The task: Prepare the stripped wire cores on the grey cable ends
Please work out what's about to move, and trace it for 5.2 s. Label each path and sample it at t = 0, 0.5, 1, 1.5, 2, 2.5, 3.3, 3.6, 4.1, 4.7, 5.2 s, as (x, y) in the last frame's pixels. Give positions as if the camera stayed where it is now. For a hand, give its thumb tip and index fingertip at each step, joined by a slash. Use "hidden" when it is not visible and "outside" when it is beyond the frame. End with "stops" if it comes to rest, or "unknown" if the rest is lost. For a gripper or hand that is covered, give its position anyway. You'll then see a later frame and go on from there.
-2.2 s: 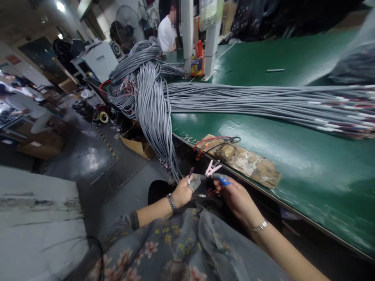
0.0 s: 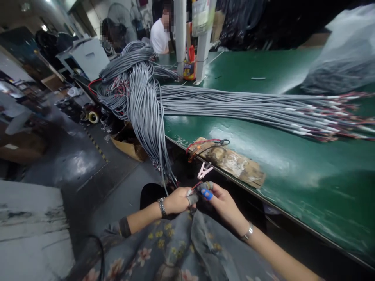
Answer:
grey multi-core cable: (189, 197) (191, 199) (188, 195) (189, 196) (188, 194) (187, 190) (192, 191) (192, 189) (192, 193) (191, 187) (192, 191)
left hand: (197, 199)/(195, 206) (209, 203)/(199, 205) (201, 194)/(193, 197) (203, 194)/(199, 203) (202, 192)/(197, 200) (195, 185)/(192, 193) (198, 189)/(194, 194) (197, 186)/(195, 191) (200, 189)/(195, 195) (196, 183)/(194, 187) (198, 187)/(194, 194)
right hand: (201, 190)/(201, 192) (200, 192)/(201, 194) (194, 191)/(196, 192) (196, 186)/(198, 189) (196, 186)/(199, 190) (196, 188)/(200, 195) (212, 166)/(197, 172) (211, 164)/(199, 170) (213, 165)/(200, 169) (209, 166)/(202, 173) (212, 164)/(200, 170)

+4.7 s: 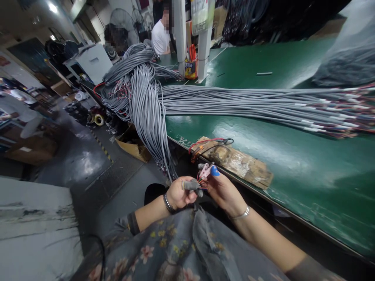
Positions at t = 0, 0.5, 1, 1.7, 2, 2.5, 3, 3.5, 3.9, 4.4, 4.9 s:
grey multi-core cable: (194, 187) (194, 192) (195, 188) (193, 191) (193, 187) (192, 188) (189, 188) (193, 188) (191, 191) (194, 196) (193, 195)
left hand: (198, 184)/(197, 187) (201, 188)/(197, 195) (201, 184)/(198, 190) (200, 187)/(198, 195) (199, 184)/(198, 192) (198, 185)/(196, 193) (194, 183)/(194, 190) (198, 182)/(196, 190) (197, 188)/(194, 198) (206, 197)/(200, 201) (205, 196)/(201, 204)
right hand: (212, 167)/(205, 173) (215, 164)/(203, 170) (216, 166)/(201, 173) (214, 167)/(204, 172) (213, 166)/(204, 172) (219, 166)/(205, 171) (216, 166)/(204, 172) (214, 165)/(203, 168) (207, 179)/(202, 187) (201, 186)/(201, 191) (196, 188)/(199, 190)

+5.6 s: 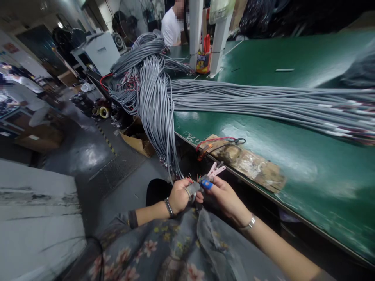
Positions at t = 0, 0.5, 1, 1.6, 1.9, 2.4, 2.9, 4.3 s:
right hand: (202, 181)/(203, 184) (203, 180)/(205, 185) (204, 179)/(206, 183) (202, 182)/(202, 183) (201, 181)/(204, 185) (204, 183)/(204, 183) (203, 181)/(205, 187) (229, 166)/(215, 171)

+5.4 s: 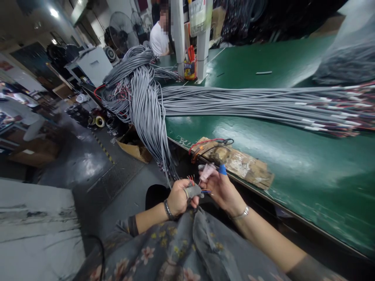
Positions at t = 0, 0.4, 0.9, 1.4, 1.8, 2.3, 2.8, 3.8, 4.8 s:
right hand: (220, 165)/(203, 170) (214, 167)/(203, 174) (215, 166)/(204, 170) (214, 166)/(203, 172) (200, 182)/(197, 183) (198, 183)/(199, 186) (203, 186)/(202, 189) (197, 182)/(200, 185) (215, 164)/(204, 171)

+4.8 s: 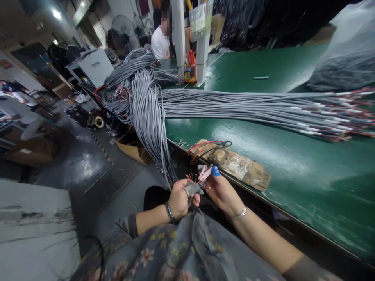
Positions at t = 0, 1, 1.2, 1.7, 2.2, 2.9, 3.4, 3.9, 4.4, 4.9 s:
left hand: (200, 182)/(196, 190) (198, 180)/(194, 187) (197, 179)/(195, 187) (196, 184)/(194, 192) (195, 180)/(193, 187) (194, 182)/(192, 190) (196, 187)/(194, 193) (194, 187)/(194, 194) (198, 181)/(196, 188) (199, 184)/(197, 191)
right hand: (214, 166)/(203, 173) (215, 165)/(200, 173) (213, 165)/(202, 170) (218, 167)/(204, 172) (213, 168)/(201, 170) (218, 166)/(203, 170) (196, 186)/(197, 188) (203, 179)/(203, 183) (213, 168)/(204, 173) (215, 166)/(203, 171)

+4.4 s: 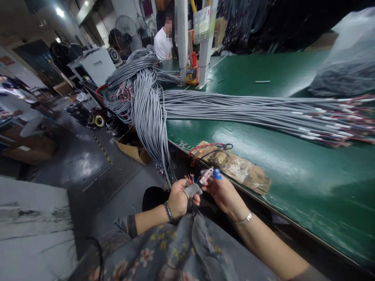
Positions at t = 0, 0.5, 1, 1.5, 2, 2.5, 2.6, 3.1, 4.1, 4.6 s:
grey multi-core cable: (192, 188) (192, 190) (189, 188) (190, 188) (190, 188) (191, 188) (191, 189) (181, 190) hidden hidden
left hand: (198, 183)/(196, 190) (200, 186)/(197, 193) (199, 184)/(194, 190) (197, 184)/(195, 190) (198, 184)/(196, 191) (198, 185)/(195, 191) (199, 186)/(195, 192) (187, 185)/(187, 192) (187, 140)/(190, 135) (198, 122)/(193, 112)
right hand: (213, 170)/(204, 175) (216, 168)/(203, 173) (210, 171)/(202, 175) (210, 171)/(203, 177) (210, 171)/(201, 177) (212, 171)/(203, 172) (212, 171)/(203, 172) (217, 174)/(206, 180) (255, 147)/(250, 152) (259, 145)/(257, 152)

